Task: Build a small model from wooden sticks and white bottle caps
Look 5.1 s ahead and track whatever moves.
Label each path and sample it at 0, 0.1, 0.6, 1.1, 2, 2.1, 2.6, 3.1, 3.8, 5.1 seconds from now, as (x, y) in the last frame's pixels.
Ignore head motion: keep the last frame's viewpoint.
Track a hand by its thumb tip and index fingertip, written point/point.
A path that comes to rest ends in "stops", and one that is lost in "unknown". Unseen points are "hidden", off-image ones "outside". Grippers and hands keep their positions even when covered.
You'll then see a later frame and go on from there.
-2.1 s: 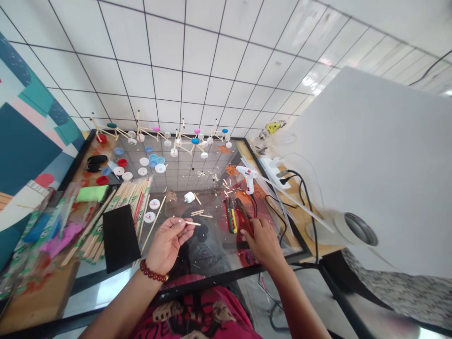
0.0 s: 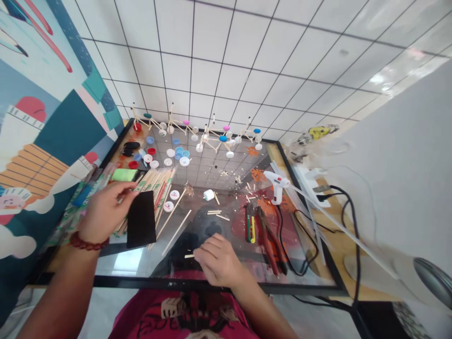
short wooden stick: (191, 256) (189, 258) (189, 258) (203, 229) (210, 224) stops
black rectangular sheet: (141, 219) (141, 219) (124, 217) (117, 238) (175, 244) (174, 239) (196, 249) (195, 251) (199, 257) (202, 258)
left hand: (141, 195)/(140, 190) (134, 192)/(131, 188) (126, 201)/(104, 180) (88, 267)/(86, 252) (187, 227)/(184, 224) (180, 222)/(179, 217) (206, 228)/(204, 230) (201, 229)/(201, 239) (203, 232)/(203, 239) (203, 231)/(197, 244)
right hand: (199, 258)/(193, 260) (198, 260)/(191, 263) (199, 260)/(194, 260) (205, 232)/(205, 237) (222, 232)/(219, 227) (224, 230)/(220, 227) (210, 240)/(211, 226) (208, 233)/(204, 232) (213, 240)/(200, 237) (209, 236)/(210, 245)

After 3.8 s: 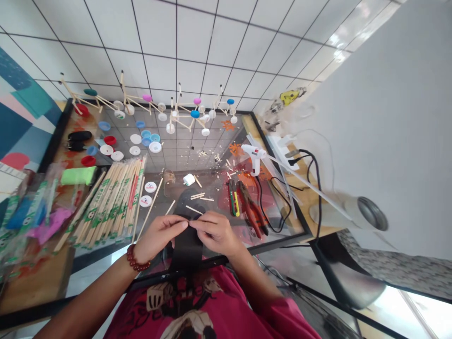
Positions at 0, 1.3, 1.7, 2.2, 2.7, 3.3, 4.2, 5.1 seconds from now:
black rectangular sheet: (187, 247) (190, 247) (194, 246) (197, 245) (199, 244) (199, 249) (181, 248) (179, 252)
left hand: (187, 222)/(189, 227) (188, 220)/(183, 234) (192, 224)/(189, 228) (191, 224)/(187, 230) (190, 219)/(188, 235) (196, 228)/(190, 237) (188, 223)/(185, 232) (191, 226)/(188, 235)
right hand: (199, 226)/(185, 227) (194, 224)/(197, 231) (199, 219)/(197, 229) (197, 219)/(198, 228) (199, 218)/(204, 233) (194, 223)/(195, 227) (195, 224)/(197, 233) (191, 227)/(195, 237)

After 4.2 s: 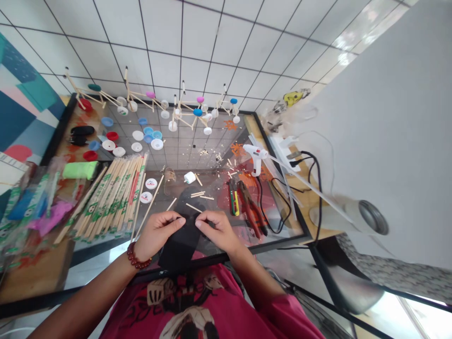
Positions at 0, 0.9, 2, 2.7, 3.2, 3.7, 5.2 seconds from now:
left hand: (187, 220)/(184, 229) (191, 223)/(187, 232) (190, 226)/(189, 229) (177, 210)/(174, 222) (184, 216)/(179, 229) (183, 216)/(182, 217) (183, 216)/(177, 218)
right hand: (194, 222)/(196, 230) (190, 224)/(194, 235) (190, 226)/(194, 234) (195, 217)/(200, 228) (191, 221)/(194, 225) (190, 225)/(192, 219) (191, 224)/(196, 229)

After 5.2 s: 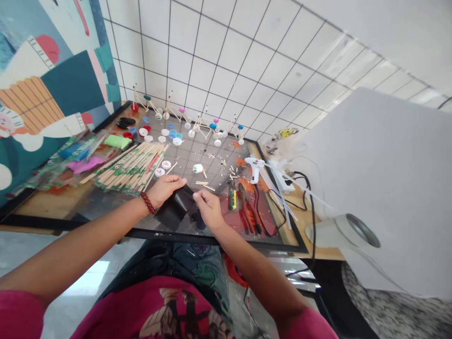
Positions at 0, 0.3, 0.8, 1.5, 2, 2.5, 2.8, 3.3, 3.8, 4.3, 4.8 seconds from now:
black rectangular sheet: (176, 208) (175, 211) (173, 231) (174, 228) (173, 227) (176, 230) (183, 222) (180, 208) (179, 208) (196, 191) (218, 203)
left hand: (191, 182)/(183, 189) (194, 190)/(185, 199) (190, 204)/(182, 207) (191, 203)/(181, 206) (193, 200)/(183, 205) (190, 202)/(182, 206) (188, 198)/(180, 202) (191, 187)/(189, 190) (192, 190)/(187, 192) (164, 178)/(172, 176) (246, 235)/(244, 225)
right hand: (195, 194)/(197, 205) (190, 198)/(196, 208) (186, 201)/(192, 211) (187, 200)/(192, 211) (188, 198)/(194, 209) (192, 201)/(198, 209) (194, 197)/(198, 204) (197, 193)/(200, 202) (201, 193)/(200, 198) (224, 192)/(222, 197) (238, 221)/(229, 224)

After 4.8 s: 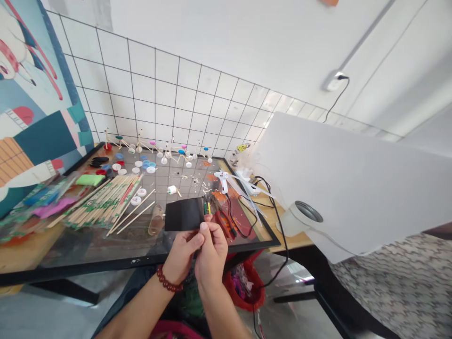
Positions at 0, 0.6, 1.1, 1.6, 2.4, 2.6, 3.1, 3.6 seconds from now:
black rectangular sheet: (184, 214) (177, 221) (179, 225) (164, 231) (162, 226) (167, 226) (167, 228) (168, 239)
left hand: (205, 232)/(209, 228) (201, 244)/(201, 248) (192, 242)/(194, 246) (189, 245)/(193, 256) (173, 232)/(179, 241) (186, 236)/(183, 240) (186, 235)/(185, 242) (190, 241)/(189, 240)
right hand: (202, 225)/(198, 231) (195, 231)/(197, 244) (189, 234)/(193, 247) (188, 230)/(191, 245) (188, 214)/(185, 229) (191, 215)/(184, 227) (182, 224)/(190, 236) (189, 221)/(192, 240)

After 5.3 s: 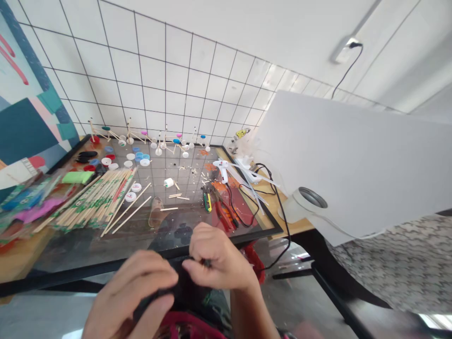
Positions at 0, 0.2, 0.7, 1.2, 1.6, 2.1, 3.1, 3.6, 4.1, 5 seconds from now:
black rectangular sheet: (173, 287) (172, 279) (177, 279) (182, 262) (177, 255) (175, 255) (176, 255) (177, 258) (175, 264) (162, 252)
left hand: (172, 295)/(174, 288) (187, 275)/(182, 267) (180, 253)/(177, 266) (180, 243)/(179, 253) (178, 235)/(176, 240) (177, 236)/(174, 242) (174, 233)/(174, 242) (173, 233)/(174, 244) (181, 236)/(178, 242) (165, 228)/(162, 230)
right hand: (183, 261)/(207, 271) (177, 271)/(195, 282) (175, 266)/(192, 272) (191, 226)/(198, 234) (209, 208)/(210, 208) (181, 251)/(185, 239) (189, 230)/(189, 244) (186, 233)/(188, 244) (186, 235)/(187, 246) (207, 206)/(209, 208)

